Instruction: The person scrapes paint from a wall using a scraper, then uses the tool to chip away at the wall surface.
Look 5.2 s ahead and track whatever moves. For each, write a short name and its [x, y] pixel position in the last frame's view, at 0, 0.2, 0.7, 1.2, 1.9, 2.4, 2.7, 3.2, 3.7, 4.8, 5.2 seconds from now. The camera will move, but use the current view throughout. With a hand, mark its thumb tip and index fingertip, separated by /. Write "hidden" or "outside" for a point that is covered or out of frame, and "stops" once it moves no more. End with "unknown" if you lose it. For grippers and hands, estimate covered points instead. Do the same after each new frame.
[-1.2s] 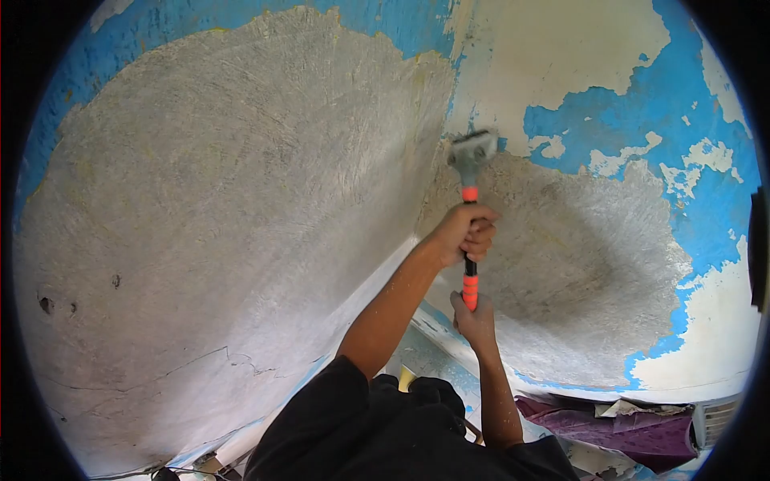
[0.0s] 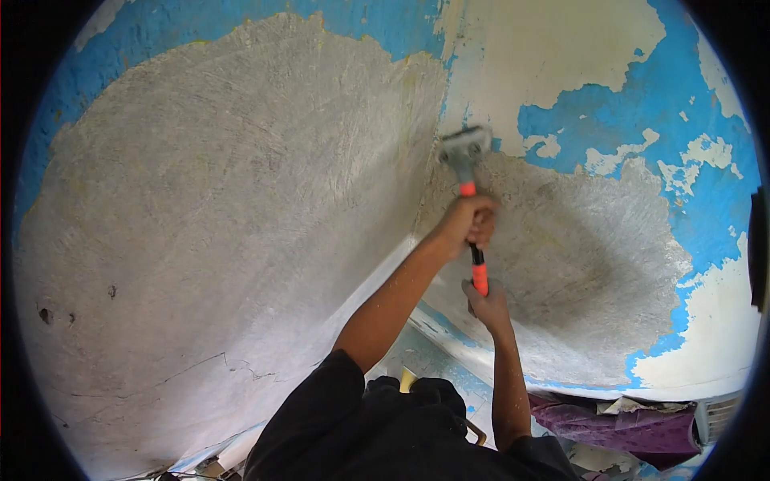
paint scraper with orange and black handle: [469, 192] [472, 193] [466, 192] [475, 195] [475, 194] [465, 190] [464, 190] [462, 187] [459, 203] [457, 213] [460, 221]
left hand: [496, 201]/[470, 215] [500, 207]/[476, 221] [495, 203]/[469, 218] [506, 207]/[477, 222] [500, 200]/[472, 215] [493, 199]/[468, 213] [490, 197]/[465, 212] [487, 197]/[464, 209] [485, 215]/[462, 224] [482, 232]/[451, 235] [482, 237]/[453, 239]
right hand: [465, 282]/[470, 296] [468, 289]/[472, 302] [469, 301]/[477, 316] [482, 311]/[489, 326] [477, 298]/[482, 314] [463, 288]/[468, 299] [458, 284]/[465, 295] [450, 276]/[455, 289] [443, 288]/[449, 300] [423, 301]/[428, 314] [418, 301]/[421, 316]

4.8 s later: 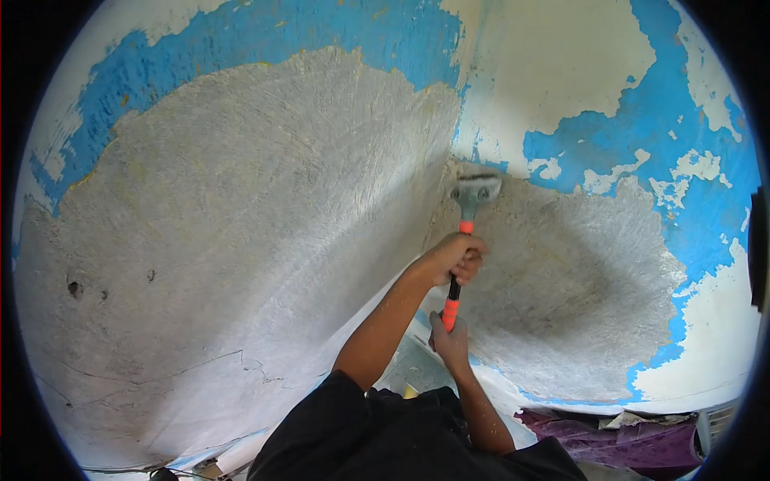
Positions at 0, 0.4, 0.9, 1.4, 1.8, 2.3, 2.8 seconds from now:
paint scraper with orange and black handle: [466, 231] [468, 239] [471, 210] [474, 218] [477, 228] [467, 205] [472, 213]
left hand: [489, 248]/[460, 251] [488, 253]/[462, 254] [494, 235]/[465, 237] [500, 242]/[469, 246] [500, 247]/[469, 250] [493, 227]/[463, 233] [499, 233]/[470, 238]
right hand: [432, 313]/[435, 326] [426, 314]/[429, 328] [436, 305]/[438, 320] [439, 313]/[441, 328] [441, 315]/[443, 329] [443, 299]/[447, 311] [448, 304]/[449, 318]

